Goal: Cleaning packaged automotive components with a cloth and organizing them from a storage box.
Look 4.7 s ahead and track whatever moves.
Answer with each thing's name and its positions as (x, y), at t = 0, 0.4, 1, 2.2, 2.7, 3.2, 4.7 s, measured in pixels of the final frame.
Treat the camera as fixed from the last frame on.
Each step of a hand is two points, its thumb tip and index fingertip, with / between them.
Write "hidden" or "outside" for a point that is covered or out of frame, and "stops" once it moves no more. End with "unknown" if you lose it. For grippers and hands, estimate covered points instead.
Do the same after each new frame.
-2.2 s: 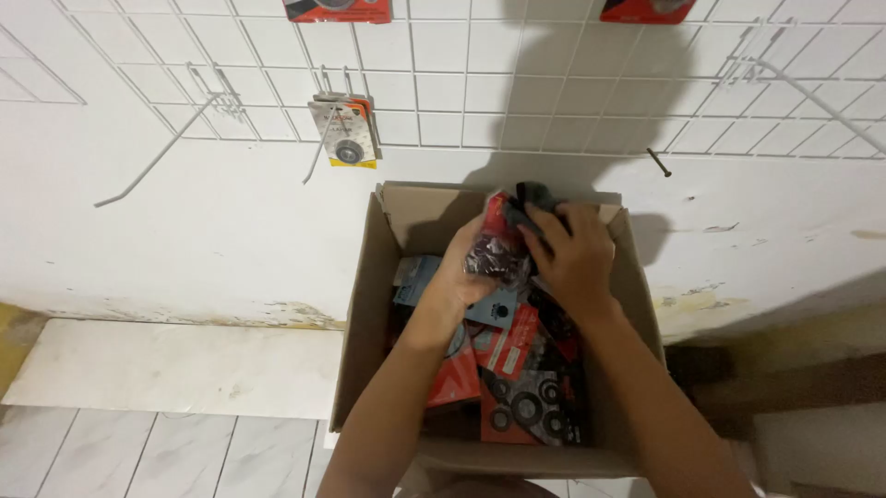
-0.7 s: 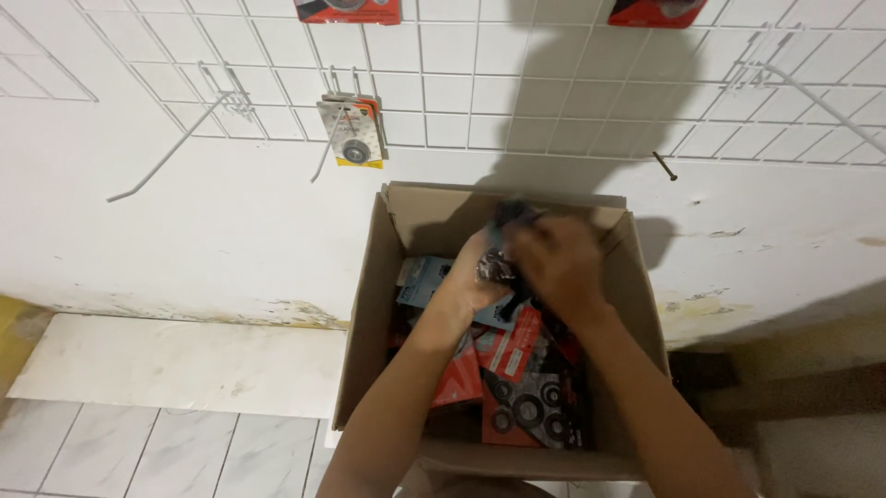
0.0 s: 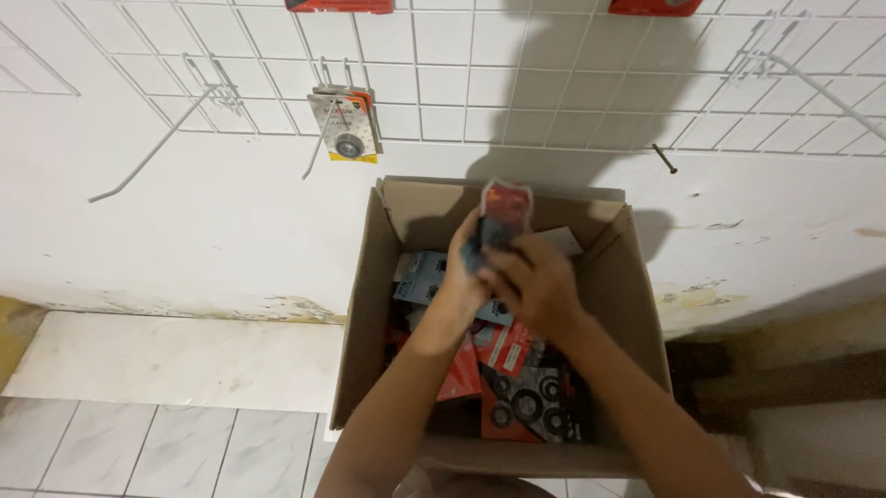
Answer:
clear parts packet with red header: (504, 221) (505, 221) (507, 235) (512, 245) (527, 225) (521, 205) (520, 214)
gray and yellow cloth: (487, 246) (498, 258) (534, 234) (542, 239) (498, 260) (507, 234) (494, 252)
left hand: (478, 205)/(498, 212) (485, 199)/(506, 209) (518, 200)/(535, 204) (513, 201)/(537, 203) (496, 217)/(509, 218) (519, 219)/(533, 213) (490, 215)/(510, 217)
right hand: (484, 270)/(492, 254) (490, 262)/(498, 244) (526, 222)/(535, 211) (540, 219)/(552, 204) (487, 280)/(498, 251) (506, 241)/(512, 224) (494, 268)/(496, 243)

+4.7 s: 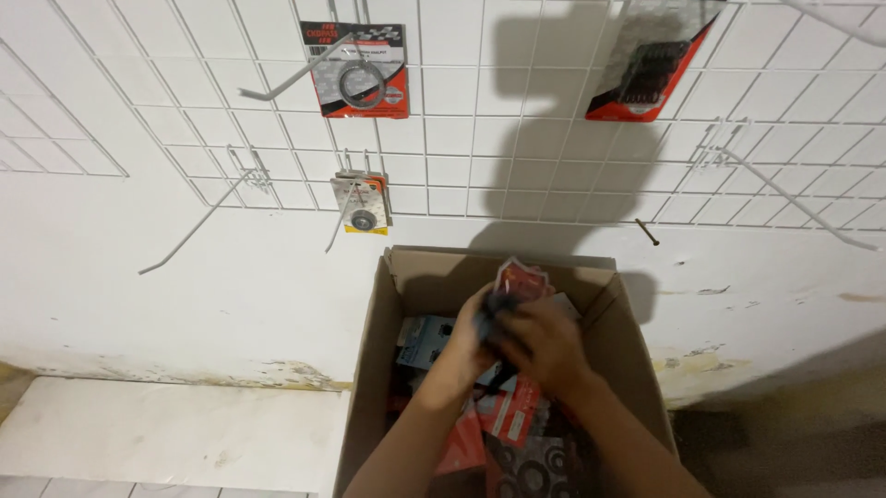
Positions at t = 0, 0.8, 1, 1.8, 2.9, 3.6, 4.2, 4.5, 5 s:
clear parts packet with red header: (521, 285) (506, 310) (526, 294) (526, 295) (524, 309) (491, 293) (502, 292) (492, 283) (491, 286)
gray and yellow cloth: (498, 321) (518, 299) (498, 333) (488, 330) (566, 292) (525, 307) (541, 313) stops
left hand: (493, 286)/(511, 288) (513, 294)/(528, 296) (498, 295)/(513, 297) (530, 297)/(533, 289) (496, 266)/(497, 260) (489, 256)/(499, 251) (504, 255)/(501, 264) (523, 285)/(507, 266) (533, 297)/(504, 262)
right hand: (498, 336)/(500, 313) (517, 313)/(524, 298) (494, 342)/(498, 321) (485, 356)/(484, 333) (542, 284)/(554, 273) (542, 318)/(508, 276) (539, 279)/(559, 269) (539, 276)/(580, 261) (561, 263)/(573, 262)

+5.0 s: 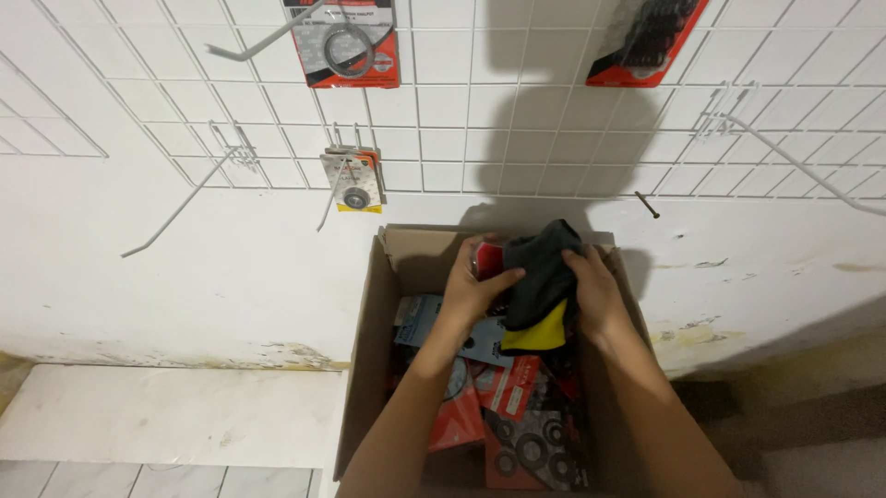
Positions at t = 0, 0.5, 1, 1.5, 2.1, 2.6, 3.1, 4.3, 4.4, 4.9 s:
clear parts packet with red header: (489, 264) (499, 271) (479, 253) (486, 277) (479, 278) (484, 280) (489, 283) (457, 262) (460, 261) (472, 262)
gray and yellow cloth: (540, 284) (558, 250) (504, 284) (526, 265) (515, 274) (512, 282) (535, 270) (481, 328) (503, 317) (536, 294)
left hand: (531, 274)/(502, 239) (482, 231)/(490, 234) (442, 227)/(489, 240) (467, 239)/(499, 251) (470, 244)/(501, 249) (483, 243)/(510, 255) (475, 241)/(504, 255) (410, 244)/(446, 229) (413, 242)/(460, 232) (435, 231)/(477, 232)
right hand: (560, 239)/(571, 238) (551, 253)/(568, 220) (509, 321)/(464, 289) (544, 289)/(514, 247) (530, 299)/(504, 258) (508, 312)/(482, 277) (518, 296)/(518, 266) (496, 332)/(469, 296) (513, 324)/(488, 284) (536, 311)/(530, 256)

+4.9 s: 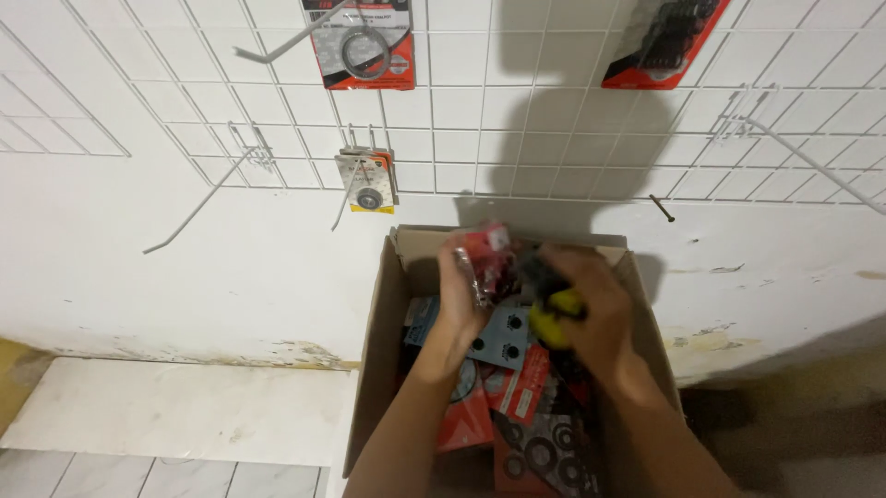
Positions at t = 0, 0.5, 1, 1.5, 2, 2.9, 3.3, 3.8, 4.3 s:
clear parts packet with red header: (485, 263) (503, 283) (510, 285) (518, 275) (526, 264) (526, 298) (511, 283) (511, 261) (506, 259)
gray and yellow cloth: (548, 296) (538, 283) (542, 270) (526, 282) (563, 290) (552, 261) (537, 275) (502, 305) (516, 290)
left hand: (449, 231)/(490, 233) (496, 238)/(518, 257) (501, 238)/(514, 252) (510, 223)/(510, 241) (507, 236)/(473, 224) (553, 318)/(544, 266) (516, 245)/(531, 255) (490, 236)/(510, 248) (494, 246)/(505, 255)
right hand: (548, 313)/(543, 257) (531, 301)/(525, 268) (540, 279)/(537, 249) (527, 295)/(525, 272) (538, 266)/(558, 250) (556, 271)/(553, 234) (547, 308)/(540, 257) (525, 347)/(495, 296) (544, 332)/(522, 283)

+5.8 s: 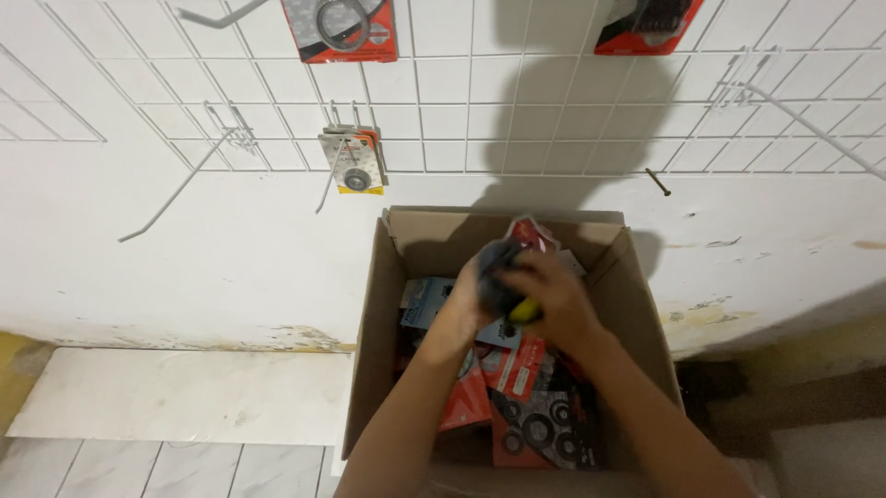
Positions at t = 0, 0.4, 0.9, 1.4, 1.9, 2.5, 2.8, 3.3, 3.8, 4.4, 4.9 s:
clear parts packet with red header: (527, 241) (528, 241) (510, 268) (521, 243) (512, 241) (532, 251) (506, 274) (511, 277) (509, 261) (531, 248) (502, 280)
gray and yellow cloth: (504, 281) (502, 280) (549, 259) (511, 281) (509, 277) (494, 297) (531, 264) (543, 262) (545, 263) (498, 301) (529, 263)
left hand: (513, 241)/(529, 252) (508, 241)/(524, 251) (506, 242)/(520, 246) (499, 233)/(514, 245) (492, 234)/(509, 241) (521, 236)/(534, 243) (518, 236)/(530, 245) (522, 232)/(533, 239) (509, 227)/(525, 238) (513, 237)/(529, 247) (511, 238)/(527, 250)
right hand: (517, 321)/(502, 273) (508, 312)/(500, 276) (557, 272)/(545, 241) (528, 318)/(509, 264) (530, 313)/(511, 264) (490, 337)/(486, 288) (542, 299)/(532, 252) (557, 273)/(540, 242) (553, 269)/(546, 241) (495, 311)/(476, 299) (529, 277)/(527, 249)

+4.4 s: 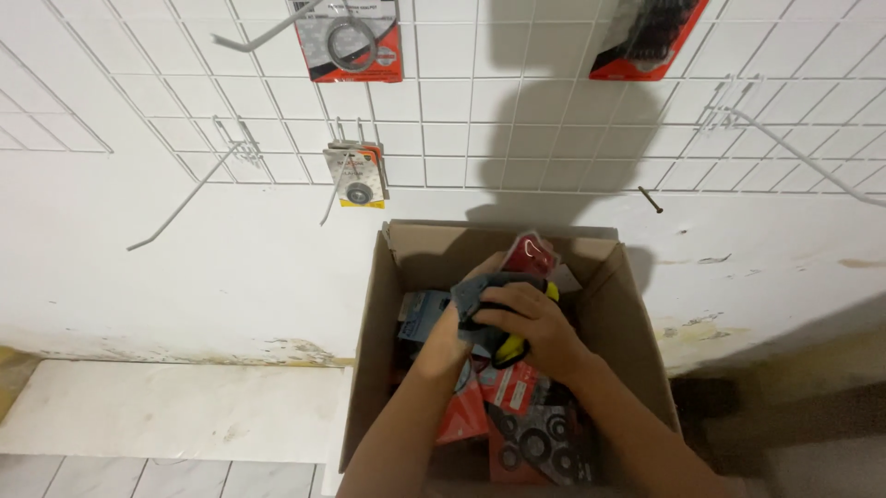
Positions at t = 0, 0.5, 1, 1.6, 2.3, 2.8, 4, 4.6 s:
clear parts packet with red header: (527, 260) (499, 291) (496, 290) (492, 253) (507, 253) (489, 251) (510, 280) (533, 263)
gray and yellow cloth: (496, 311) (525, 274) (526, 272) (516, 278) (495, 304) (516, 292) (540, 273) (496, 304)
left hand: (509, 249)/(525, 259) (508, 250)/(523, 262) (503, 247)/(520, 256) (481, 230)/(493, 243) (489, 243)/(514, 254) (470, 228)/(484, 236) (514, 248)/(528, 258) (508, 252)/(525, 264)
right hand: (492, 321)/(473, 309) (526, 287)/(523, 260) (520, 294)/(525, 266) (531, 304)/(517, 274) (484, 343)/(478, 287) (528, 325)/(506, 284) (539, 276)/(538, 246) (489, 330)/(484, 296)

